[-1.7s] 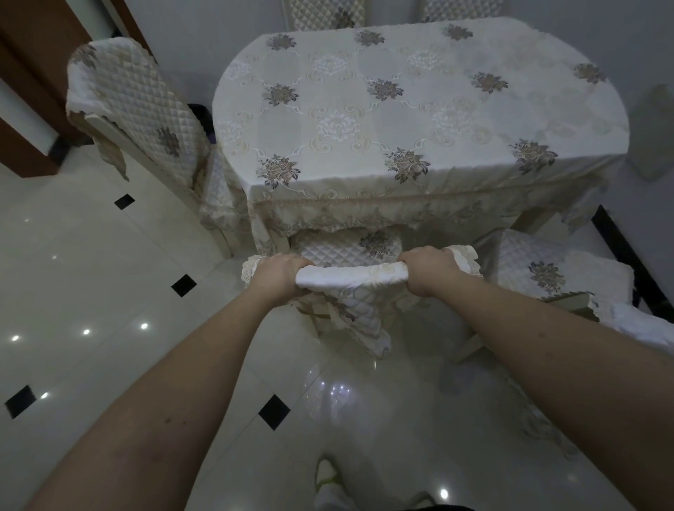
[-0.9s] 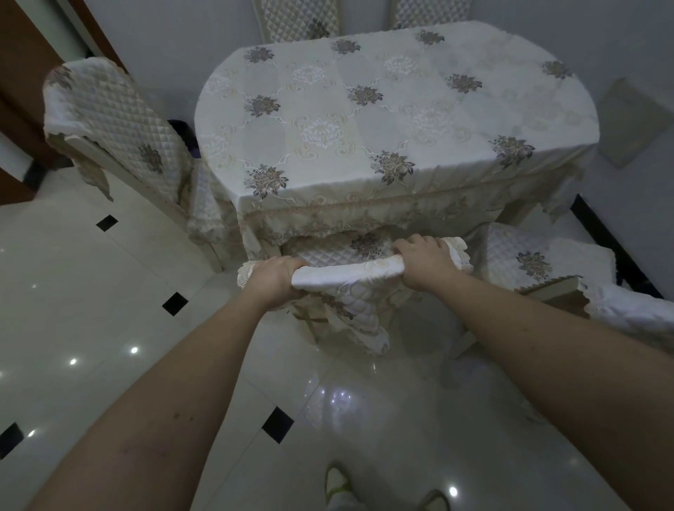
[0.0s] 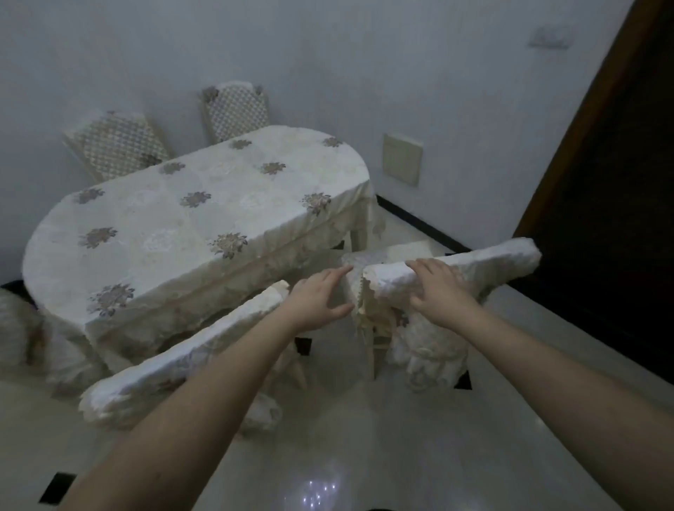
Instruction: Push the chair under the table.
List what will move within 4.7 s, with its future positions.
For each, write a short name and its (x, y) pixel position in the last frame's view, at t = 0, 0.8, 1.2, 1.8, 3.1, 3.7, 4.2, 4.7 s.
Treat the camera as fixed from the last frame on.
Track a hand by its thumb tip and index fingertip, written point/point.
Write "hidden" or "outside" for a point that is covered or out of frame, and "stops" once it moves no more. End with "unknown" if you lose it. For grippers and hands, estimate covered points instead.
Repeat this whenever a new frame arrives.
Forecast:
dining chair with cream quilted cover: (427, 306) (425, 297) (417, 299) (415, 299) (400, 325) (385, 304) (368, 293) (362, 288)
left hand: (354, 305)/(351, 265) (452, 279)/(439, 243) (440, 277)/(428, 261) (441, 274)/(418, 269) (448, 310)/(408, 314) (426, 280)/(393, 284) (396, 261)/(370, 264) (377, 252)/(352, 255)
right hand: (413, 292)/(409, 258) (489, 266)/(494, 235) (468, 263)/(472, 248) (475, 264)/(476, 257) (466, 303)/(457, 286) (446, 268)/(433, 258) (416, 248)/(405, 239) (398, 238)/(390, 233)

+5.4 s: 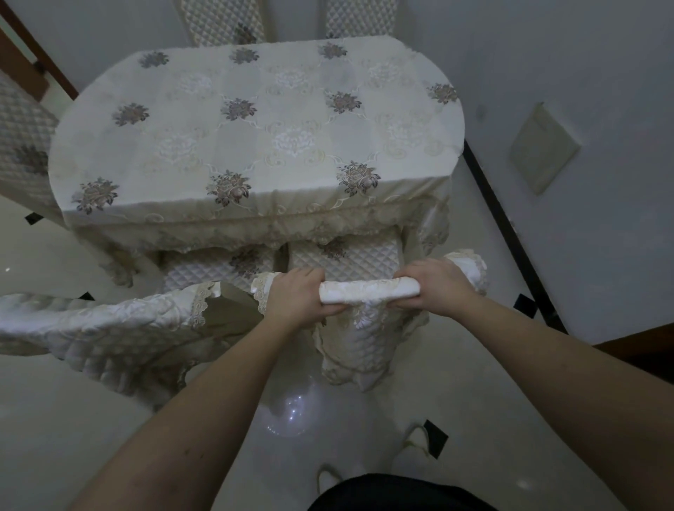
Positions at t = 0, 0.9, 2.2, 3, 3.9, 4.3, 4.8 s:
dining chair with cream quilted cover: (358, 302) (365, 320) (348, 314) (350, 327) (433, 329) (433, 317) (433, 317)
left hand: (350, 304)/(317, 290) (341, 308)/(329, 282) (316, 309)/(310, 292) (319, 306)/(322, 286) (460, 320)/(443, 287) (597, 283)/(580, 251) (642, 160)/(623, 137)
right hand: (390, 303)/(395, 283) (389, 306)/(396, 272) (399, 307)/(398, 283) (406, 297)/(398, 280) (538, 327)/(541, 287) outside/(651, 278) outside

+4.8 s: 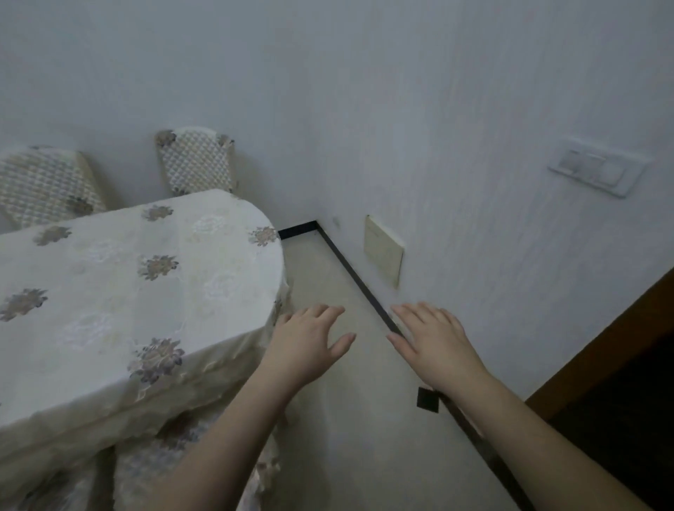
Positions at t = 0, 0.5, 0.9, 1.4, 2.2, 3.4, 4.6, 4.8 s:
left hand: (353, 330)/(343, 302) (365, 201)/(360, 186) (366, 148)/(354, 141) (311, 125)/(297, 116) (296, 106)/(284, 100) (224, 118)/(213, 113) (200, 128)/(191, 126) (202, 131)/(192, 130)
right hand: (390, 331)/(394, 305) (379, 195)/(384, 182) (391, 145)/(393, 146) (328, 126)/(331, 127) (306, 100)/(307, 99) (235, 111)/(233, 113) (211, 141)/(207, 129) (212, 141)/(206, 128)

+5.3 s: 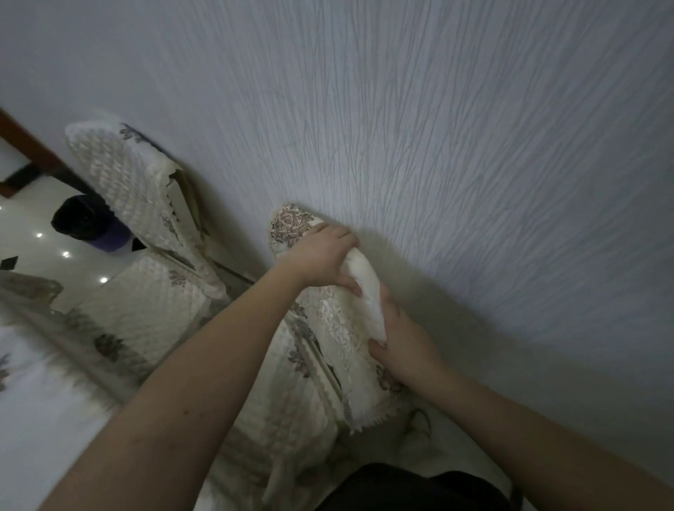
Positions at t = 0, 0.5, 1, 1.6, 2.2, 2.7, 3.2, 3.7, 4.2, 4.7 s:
dining chair with cream quilted cover: (324, 348) (270, 346) (241, 350) (240, 334) (240, 334) (240, 333) (234, 329) (239, 338) stops
left hand: (363, 293)/(355, 248) (287, 286)/(273, 245) (240, 288)/(221, 254) (250, 268)/(231, 235) (242, 273)/(222, 237) (239, 286)/(216, 254) (309, 316)/(271, 321) (312, 327)/(270, 329) (312, 335)/(277, 337) (320, 344)/(272, 340)
right hand: (366, 336)/(381, 278) (302, 325)/(303, 268) (263, 322)/(252, 270) (268, 303)/(258, 251) (260, 307)/(249, 256) (255, 317)/(259, 295) (253, 289)/(258, 272) (256, 296)/(259, 285) (259, 301)/(266, 293) (258, 307)/(264, 291)

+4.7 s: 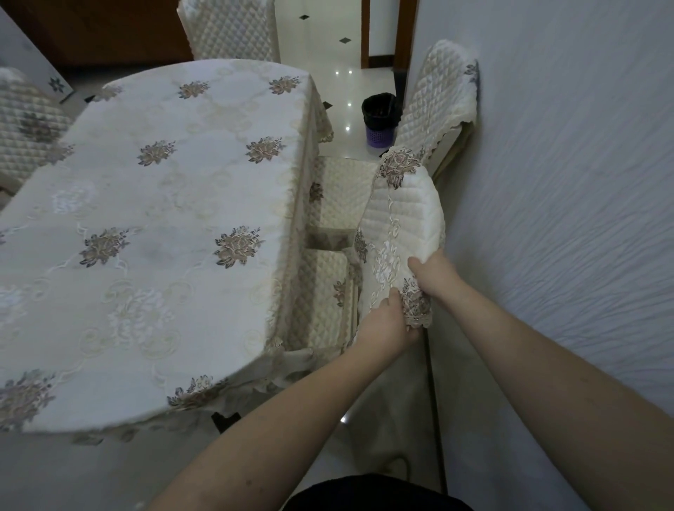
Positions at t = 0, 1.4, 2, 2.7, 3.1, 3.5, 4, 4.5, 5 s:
dining chair with cream quilted cover: (373, 269) (375, 260) (363, 251) (363, 251) hidden hidden hidden hidden hidden
left hand: (414, 329)/(392, 287) (390, 349)/(376, 313) (225, 380)/(223, 329) outside outside unknown
right hand: (410, 259)/(424, 256) (409, 303)/(438, 271) (324, 347)/(343, 318) outside outside outside unknown

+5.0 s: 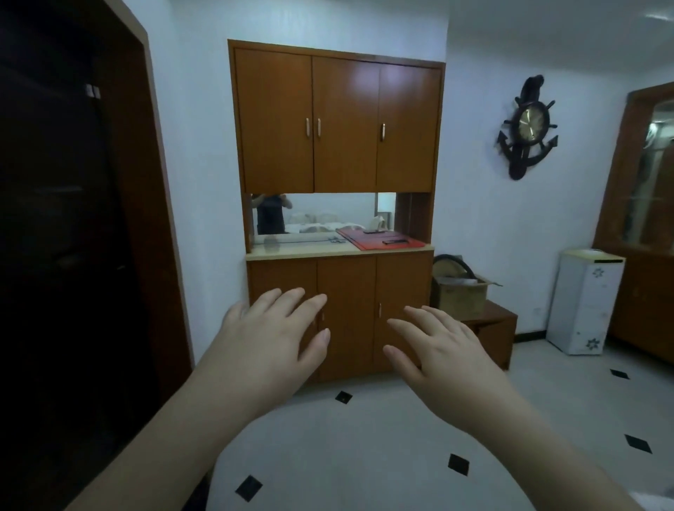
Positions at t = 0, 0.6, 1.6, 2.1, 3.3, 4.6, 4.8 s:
left hand: (329, 324)/(325, 282) (374, 271)/(374, 252) (470, 241)/(476, 231) (563, 256)/(577, 246) outside outside outside
right hand: (383, 342)/(381, 307) (399, 271)/(405, 261) (482, 246)/(494, 240) (574, 262)/(591, 257) outside outside outside

